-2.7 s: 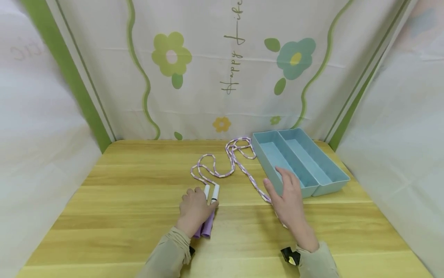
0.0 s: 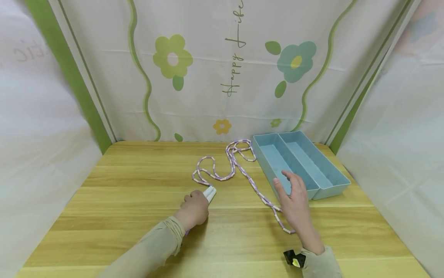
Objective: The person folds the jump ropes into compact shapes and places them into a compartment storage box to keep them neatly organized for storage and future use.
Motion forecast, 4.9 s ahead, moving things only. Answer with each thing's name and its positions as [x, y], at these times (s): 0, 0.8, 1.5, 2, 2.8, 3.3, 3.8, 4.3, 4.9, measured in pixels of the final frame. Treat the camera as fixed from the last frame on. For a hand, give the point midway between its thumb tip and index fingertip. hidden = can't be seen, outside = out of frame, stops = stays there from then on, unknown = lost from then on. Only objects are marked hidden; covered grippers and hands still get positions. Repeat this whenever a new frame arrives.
purple and white beaded jump rope: [209, 195] [216, 185] [221, 183] [219, 177] [215, 175] [206, 166] [200, 162] [205, 168] [213, 175]
left hand: [201, 208] [207, 189] [209, 189] [214, 184] [213, 182] [205, 174] [200, 169] [202, 179] [205, 194]
right hand: [280, 177] [275, 180] [257, 184] [245, 181] [228, 183] [223, 188] [226, 187] [251, 169] [261, 163]

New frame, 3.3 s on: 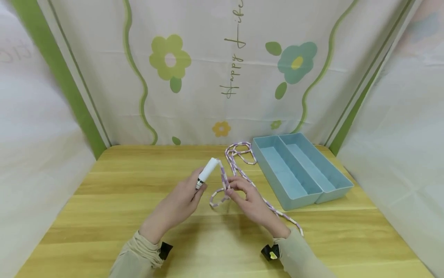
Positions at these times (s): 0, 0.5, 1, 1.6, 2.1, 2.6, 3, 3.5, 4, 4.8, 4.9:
purple and white beaded jump rope: [207, 171] [201, 168] [206, 173] [214, 180] [209, 172] [207, 169] [213, 171] [217, 172] [219, 172] stops
left hand: [207, 179] [201, 175] [203, 185] [207, 202] [206, 194] [206, 191] [211, 192] [220, 188] stops
right hand: [225, 194] [228, 193] [254, 174] [264, 168] [261, 169] [257, 176] [246, 176] [236, 174] [231, 173] stops

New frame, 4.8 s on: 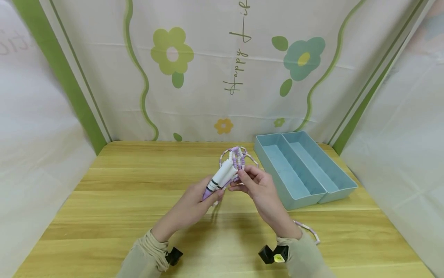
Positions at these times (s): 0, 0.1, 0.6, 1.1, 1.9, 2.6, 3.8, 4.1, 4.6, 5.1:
purple and white beaded jump rope: [224, 174] [224, 174] [223, 174] [224, 166] [218, 157] [227, 181] [241, 211] [242, 208] [239, 204] [236, 196]
left hand: [224, 189] [224, 190] [222, 191] [224, 184] [215, 174] [218, 195] [238, 210] [241, 205] [241, 207] [238, 199]
right hand: [235, 173] [235, 173] [235, 178] [218, 195] [223, 206] [231, 219] [240, 204] [245, 194] [242, 189] [236, 193]

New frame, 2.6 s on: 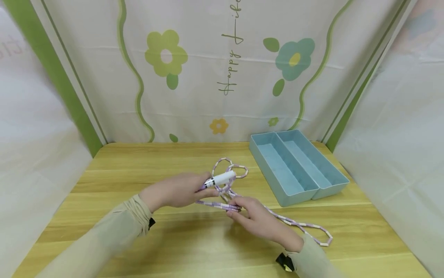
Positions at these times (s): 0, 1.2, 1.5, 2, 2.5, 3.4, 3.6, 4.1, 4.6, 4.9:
purple and white beaded jump rope: [222, 179] [235, 207] [236, 204] [233, 201] [231, 193] [222, 180] [215, 179] [210, 181] [207, 177] [207, 172]
left hand: [213, 192] [232, 206] [235, 201] [235, 204] [232, 196] [223, 184] [216, 183] [210, 185] [209, 181] [208, 175]
right hand: [227, 216] [234, 200] [239, 191] [236, 186] [231, 191] [233, 192] [236, 191] [236, 194] [235, 207] [235, 213]

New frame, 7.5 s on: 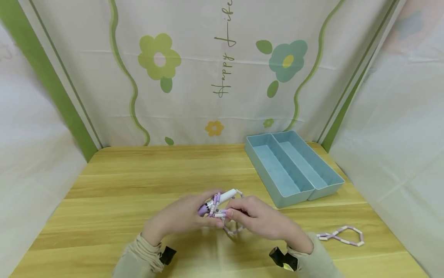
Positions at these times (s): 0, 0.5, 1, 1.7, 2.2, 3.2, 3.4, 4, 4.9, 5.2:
purple and white beaded jump rope: [219, 200] [221, 207] [225, 211] [228, 219] [227, 216] [228, 218] [228, 217] [229, 215] [227, 215] [225, 213]
left hand: [225, 208] [228, 214] [229, 216] [230, 225] [229, 221] [230, 225] [230, 225] [232, 221] [229, 220] [227, 217]
right hand: [227, 221] [226, 215] [229, 208] [232, 211] [234, 202] [233, 202] [235, 202] stops

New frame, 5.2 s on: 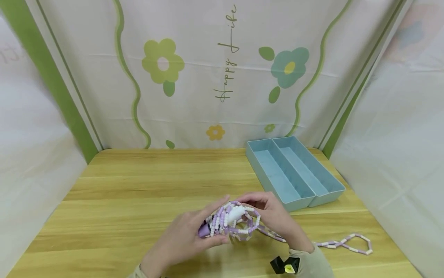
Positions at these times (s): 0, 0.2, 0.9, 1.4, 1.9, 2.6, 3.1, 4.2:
purple and white beaded jump rope: [226, 218] [226, 218] [207, 201] [200, 193] [197, 192] [205, 199] [216, 214] [224, 225]
left hand: [228, 222] [227, 222] [211, 203] [202, 196] [200, 192] [210, 202] [218, 218] [226, 227]
right hand: [239, 207] [239, 207] [243, 201] [238, 211] [231, 219] [224, 220] [224, 230] [232, 227]

